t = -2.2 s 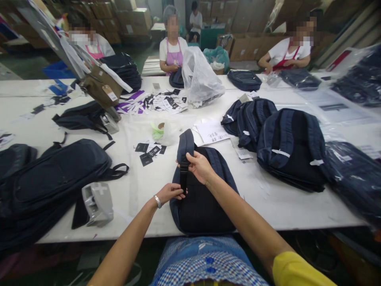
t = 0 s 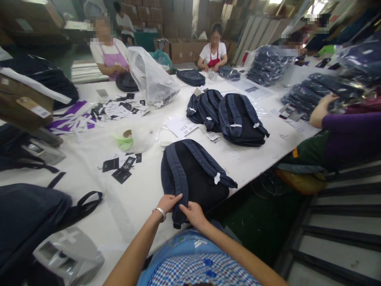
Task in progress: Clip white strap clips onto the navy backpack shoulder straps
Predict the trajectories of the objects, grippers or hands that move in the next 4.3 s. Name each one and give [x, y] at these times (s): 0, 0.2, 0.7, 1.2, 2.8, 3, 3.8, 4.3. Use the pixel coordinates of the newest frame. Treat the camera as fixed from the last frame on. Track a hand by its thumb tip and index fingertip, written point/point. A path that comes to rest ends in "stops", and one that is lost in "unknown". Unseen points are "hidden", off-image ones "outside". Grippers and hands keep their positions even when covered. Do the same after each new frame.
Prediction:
navy backpack with black back panel: [193, 178] [195, 177] [195, 174] [198, 168] [201, 173] [195, 167] [195, 167] [203, 168]
white strap clip: hidden hidden hidden hidden [230, 148] [228, 150] [221, 162] [222, 188]
left hand: [183, 194]/[176, 204] [182, 192]/[180, 199] [187, 186]/[186, 187] [195, 183]/[193, 184] [192, 187]/[189, 188] unknown
right hand: [179, 204]/[180, 208] [179, 203]/[178, 208] [184, 205]/[182, 206] [196, 196]/[194, 199] [229, 149]/[230, 150] [231, 156]/[229, 155] [223, 158]/[218, 160] [202, 186]/[206, 194]

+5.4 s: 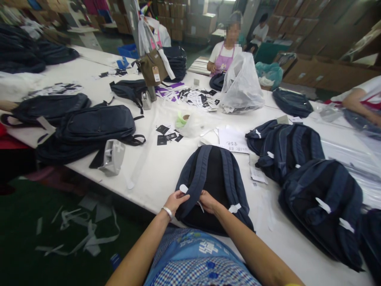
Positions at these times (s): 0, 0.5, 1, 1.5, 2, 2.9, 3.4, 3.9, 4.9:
left hand: [190, 195]/[188, 192] [191, 196]/[190, 190] [188, 195]/[187, 188] [185, 190]/[186, 186] [185, 192]/[187, 191] [184, 187]/[185, 189] [184, 186]/[185, 189] [183, 184]/[183, 186] [190, 190]/[191, 190]
right hand: [191, 193]/[188, 195] [194, 199]/[197, 198] [200, 202]/[195, 193] [188, 190]/[189, 191] [188, 191]/[189, 192] [189, 191]/[187, 193] [191, 191]/[188, 195] [190, 191]/[189, 194] [193, 193]/[193, 194]

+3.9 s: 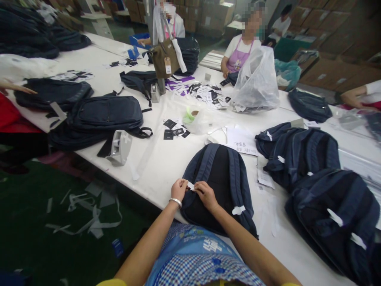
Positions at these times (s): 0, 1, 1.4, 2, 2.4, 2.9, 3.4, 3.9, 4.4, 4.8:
navy backpack with black back panel: [218, 188] [218, 188] [218, 188] [218, 188] [218, 188] [218, 188] [218, 188] [210, 184] [205, 183] [204, 183]
white strap clip: [190, 186] [194, 188] [194, 189] [194, 188] [192, 187] [194, 189] [191, 187] [191, 180] [187, 170] [184, 166]
left hand: [188, 181]/[188, 183] [195, 188]/[196, 188] [195, 187]/[196, 187] [197, 191]/[197, 187] [195, 187]/[194, 186] [197, 188]/[194, 184] [192, 186]/[190, 181] [192, 214]/[201, 205] [190, 188]/[198, 182] [191, 188]/[194, 179]
right hand: [195, 189]/[194, 191] [197, 191]/[197, 192] [198, 190]/[197, 193] [199, 190]/[197, 193] [199, 191]/[200, 188] [200, 193]/[200, 192] [205, 190]/[201, 192] [217, 226]/[220, 212] [217, 216]/[220, 208] [229, 228]/[243, 227]

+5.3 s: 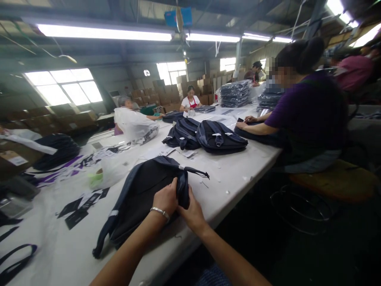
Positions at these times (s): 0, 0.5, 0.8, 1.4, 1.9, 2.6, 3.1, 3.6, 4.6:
navy backpack with black back panel: [149, 199] [154, 198] [154, 198] [154, 199] [157, 202] [163, 196] [162, 197] stops
white strap clip: [114, 213] [120, 212] [119, 212] [122, 211] [123, 213] [119, 216] [110, 217] [110, 216] [106, 217]
left hand: [175, 196]/[177, 179] [177, 187]/[177, 183] [179, 189]/[177, 184] [186, 187]/[190, 180] [192, 199]/[195, 182] [170, 246]/[178, 237] [139, 239]/[113, 241] [137, 235]/[132, 229] [128, 239]/[111, 237]
right hand: [178, 204]/[186, 183] [181, 198]/[195, 182] [186, 193]/[188, 184] [190, 191]/[192, 183] [199, 188]/[194, 191] [179, 228]/[172, 207] [157, 219]/[153, 210] [162, 220]/[156, 211] [163, 222]/[157, 211]

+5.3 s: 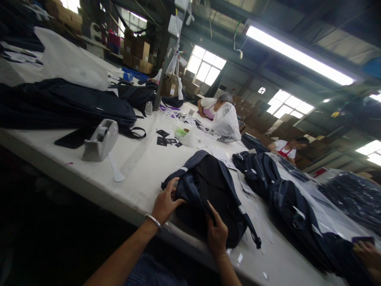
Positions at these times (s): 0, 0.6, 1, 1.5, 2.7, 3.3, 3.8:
left hand: [183, 199]/[180, 180] [183, 195]/[182, 187] [178, 198]/[177, 183] [180, 195]/[179, 187] [182, 197]/[182, 195] [169, 191]/[173, 197] [174, 198]/[173, 187]
right hand: [208, 215]/[209, 203] [206, 218]/[206, 205] [205, 217]/[206, 205] [204, 218]/[204, 205] [192, 200]/[191, 191] [186, 216]/[181, 200] [198, 236]/[200, 218]

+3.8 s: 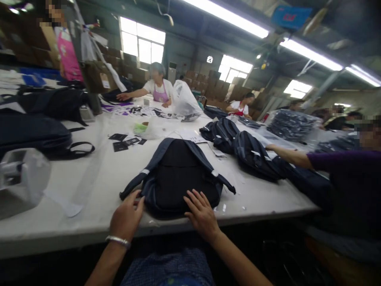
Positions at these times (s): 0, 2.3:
navy backpack with black back panel: [179, 175] [266, 116]
white strap clip: [145, 171] [244, 124]
left hand: [148, 196]/[145, 187] [247, 128]/[240, 125]
right hand: [184, 214]/[180, 199] [286, 142]/[296, 137]

